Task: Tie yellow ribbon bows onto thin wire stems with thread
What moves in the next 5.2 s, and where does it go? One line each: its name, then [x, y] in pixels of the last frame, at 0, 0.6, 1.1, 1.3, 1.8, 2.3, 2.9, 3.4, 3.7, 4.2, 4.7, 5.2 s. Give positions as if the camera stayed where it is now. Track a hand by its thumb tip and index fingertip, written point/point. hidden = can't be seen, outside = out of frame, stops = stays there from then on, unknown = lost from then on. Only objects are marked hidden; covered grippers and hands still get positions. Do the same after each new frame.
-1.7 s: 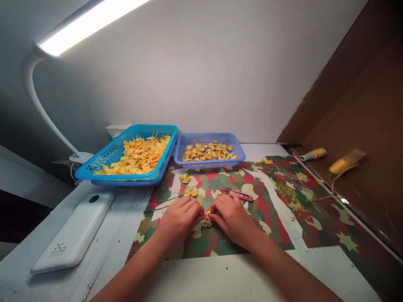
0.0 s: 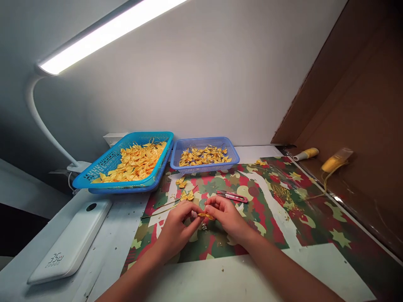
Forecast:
yellow ribbon bow with small bell: [205, 216] [203, 217] [202, 217] [204, 222] [215, 241] [220, 244] [215, 237] [212, 212] [210, 211] [208, 212] [205, 210] [205, 210]
thin gold wire stem: [166, 204] [166, 204] [166, 204] [166, 204] [166, 204] [166, 204] [175, 201] [176, 196] [194, 206] [198, 211] [197, 209] [200, 203]
left hand: [201, 215]/[202, 219] [204, 216]/[205, 219] [200, 210]/[206, 211] [203, 217]/[207, 216] [217, 247]/[219, 240] [222, 258]/[228, 240] [174, 199]/[173, 204] [174, 193]/[175, 195] [192, 205]/[190, 215] [194, 208]/[193, 219] [193, 212]/[189, 225] [194, 204]/[199, 208]
right hand: [203, 207]/[206, 208] [226, 184]/[226, 187] [220, 189]/[223, 195] [220, 189]/[224, 194] [215, 192]/[217, 195] [213, 193]/[215, 195] [214, 202]/[208, 201] [215, 197]/[209, 184] [213, 200]/[204, 189] [207, 211]/[204, 209] [220, 195]/[216, 196] [212, 205]/[209, 210]

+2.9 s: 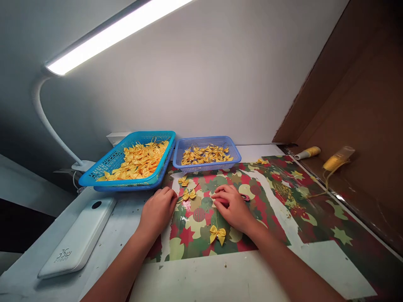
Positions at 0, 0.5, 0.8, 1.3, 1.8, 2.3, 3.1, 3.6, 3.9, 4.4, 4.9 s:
yellow ribbon bow with small bell: [217, 234] [214, 210] [213, 209] [210, 210] [208, 206] stops
thin gold wire stem: [178, 199] [180, 194] [197, 203] [200, 208] [200, 206] [203, 200] [204, 201] [196, 211] [197, 215] [198, 218] [202, 226]
left hand: [176, 197]/[175, 202] [177, 191]/[178, 193] [195, 203]/[193, 212] [196, 206]/[196, 216] [196, 209]/[192, 222] [197, 201]/[201, 205] [199, 201]/[203, 200] [200, 204]/[199, 202] [203, 206]/[199, 206] [204, 209]/[202, 211] [204, 215]/[208, 214]
right hand: [217, 200]/[210, 199] [217, 195]/[211, 183] [215, 198]/[207, 187] [210, 208]/[206, 207] [223, 193]/[218, 194] [214, 203]/[211, 207] [201, 214]/[203, 215] [199, 217]/[207, 218] [202, 213]/[209, 215] [203, 212]/[204, 212] [204, 213]/[207, 214]

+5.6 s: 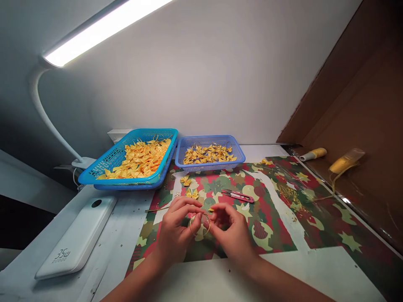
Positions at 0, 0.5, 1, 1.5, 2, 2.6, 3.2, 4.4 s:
thin gold wire stem: [200, 220] [201, 224] [205, 226] [207, 225] [206, 213] hidden hidden hidden
left hand: [199, 213]/[203, 216] [204, 211]/[205, 219] [206, 213]/[207, 220] [209, 219]/[213, 218] [208, 218]/[210, 210] [210, 219]/[215, 217] [209, 208]/[208, 217] [213, 216]/[206, 226]
right hand: [204, 219]/[209, 211] [213, 214]/[208, 211] [213, 216]/[211, 223] [215, 215]/[214, 226] [225, 206]/[226, 216] [224, 205]/[228, 215] [219, 200]/[218, 209] [217, 213]/[220, 221]

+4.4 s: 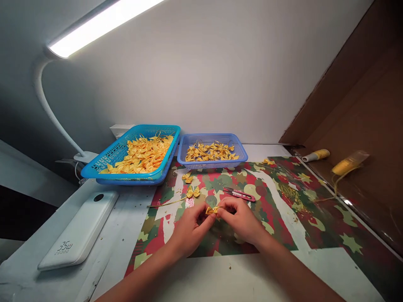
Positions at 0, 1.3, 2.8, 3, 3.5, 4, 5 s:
yellow ribbon bow with small bell: [212, 211] [210, 211] [210, 211] [208, 208] [206, 205] [223, 230] [209, 207]
thin gold wire stem: hidden hidden [212, 210] [209, 208] [200, 212] [207, 240] [200, 213]
left hand: [215, 213]/[207, 223] [212, 216]/[202, 226] [213, 210]/[211, 219] [212, 209]/[208, 217] [206, 207]/[202, 213] [219, 232]/[214, 241] [208, 211]/[206, 216]
right hand: [218, 210]/[222, 219] [215, 206]/[215, 215] [230, 201]/[227, 210] [228, 206]/[226, 214] [220, 203]/[220, 210] [215, 202]/[216, 207] [222, 224]/[212, 224]

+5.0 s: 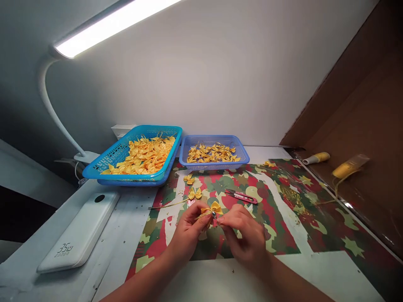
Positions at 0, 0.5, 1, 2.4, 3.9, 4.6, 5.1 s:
right hand: [225, 227]/[216, 227] [225, 220]/[216, 219] [225, 219]/[216, 218] [224, 220]/[217, 223] [218, 217]/[214, 224] [221, 220]/[215, 224] [223, 219]/[216, 222]

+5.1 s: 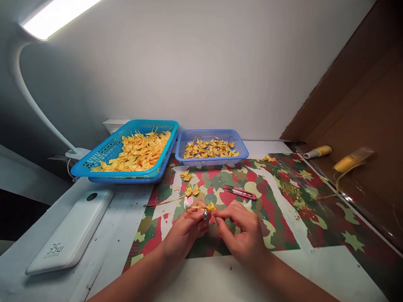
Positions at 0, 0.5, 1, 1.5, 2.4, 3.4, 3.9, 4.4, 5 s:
thin gold wire stem: [198, 208] [200, 211] [199, 210] [200, 210] [195, 216] [197, 210] stops
right hand: [220, 217]/[213, 220] [221, 218]/[214, 224] [221, 219]/[213, 226] [220, 220]/[214, 226] [220, 219]/[212, 225] [216, 216]/[210, 223] [218, 216]/[211, 223] [212, 215]/[208, 223] [209, 215]/[206, 220]

